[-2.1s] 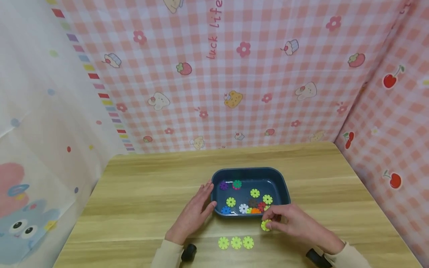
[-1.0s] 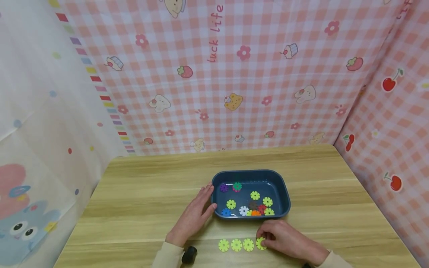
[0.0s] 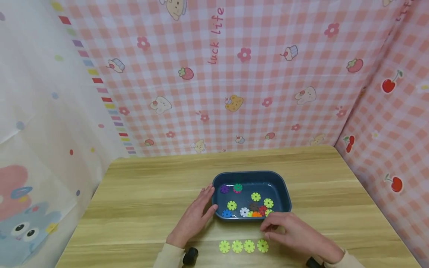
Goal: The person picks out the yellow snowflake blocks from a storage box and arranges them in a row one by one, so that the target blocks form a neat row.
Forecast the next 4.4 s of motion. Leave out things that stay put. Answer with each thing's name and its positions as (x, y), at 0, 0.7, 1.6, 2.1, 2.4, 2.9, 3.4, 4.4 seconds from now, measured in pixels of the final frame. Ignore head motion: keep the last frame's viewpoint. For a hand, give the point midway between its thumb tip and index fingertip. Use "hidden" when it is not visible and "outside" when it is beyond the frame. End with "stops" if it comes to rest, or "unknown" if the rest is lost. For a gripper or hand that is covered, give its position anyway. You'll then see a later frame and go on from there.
right hand: (258, 229) (248, 207) (231, 192) (228, 195) (228, 200) (229, 204) (230, 204) (231, 200)

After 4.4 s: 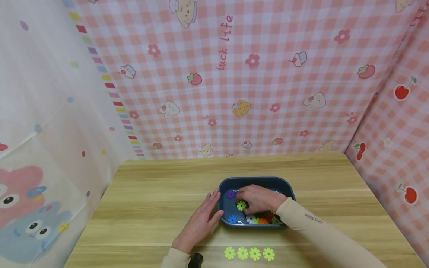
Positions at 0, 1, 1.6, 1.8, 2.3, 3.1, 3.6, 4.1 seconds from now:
yellow snowflake block: (241, 205) (244, 197) (252, 196) (254, 197) (264, 203) (281, 223) (280, 234) (282, 244)
right hand: (237, 205) (239, 198) (246, 196) (248, 197) (258, 202) (273, 222) (273, 232) (274, 241)

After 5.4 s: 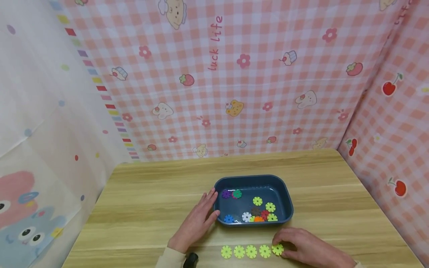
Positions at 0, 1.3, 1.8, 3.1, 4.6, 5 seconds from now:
right hand: (271, 245) (268, 225) (262, 208) (249, 200) (250, 190) (242, 195)

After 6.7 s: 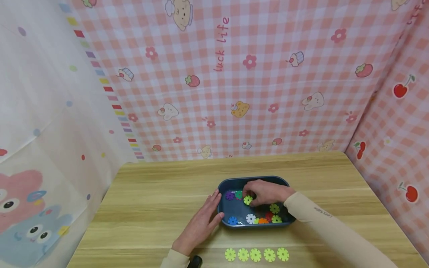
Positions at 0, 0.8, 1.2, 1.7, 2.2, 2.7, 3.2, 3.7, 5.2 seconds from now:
yellow snowflake block: (248, 199) (254, 193) (258, 198) (268, 205) (279, 214) (288, 223) (293, 232) (296, 244) (295, 254)
right hand: (244, 199) (250, 193) (254, 197) (263, 204) (273, 212) (281, 221) (287, 229) (287, 241) (266, 211)

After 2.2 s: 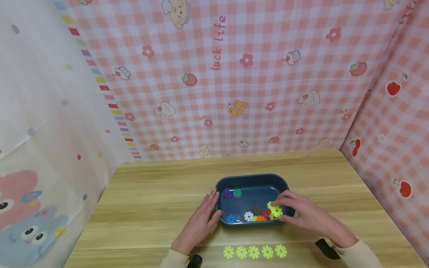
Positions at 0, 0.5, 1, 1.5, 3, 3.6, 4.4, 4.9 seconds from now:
yellow snowflake block: (277, 211) (285, 220) (291, 228) (294, 241) (293, 250) stops
yellow snowflake block: (254, 218) (254, 218) (254, 218) (254, 218) (254, 218) (252, 218) (248, 209) (247, 209)
right hand: (271, 210) (279, 218) (285, 226) (284, 238) (264, 209) (249, 208) (244, 204) (243, 206)

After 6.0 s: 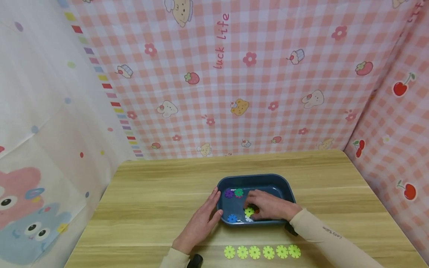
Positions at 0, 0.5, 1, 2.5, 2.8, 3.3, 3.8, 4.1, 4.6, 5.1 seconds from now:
yellow snowflake block: (249, 212) (251, 205) (257, 201) (295, 220) (301, 229) (307, 244) (308, 248) stops
right hand: (245, 210) (246, 204) (253, 200) (288, 217) (293, 227) (299, 241) (299, 242) (300, 244) (296, 222) (271, 208)

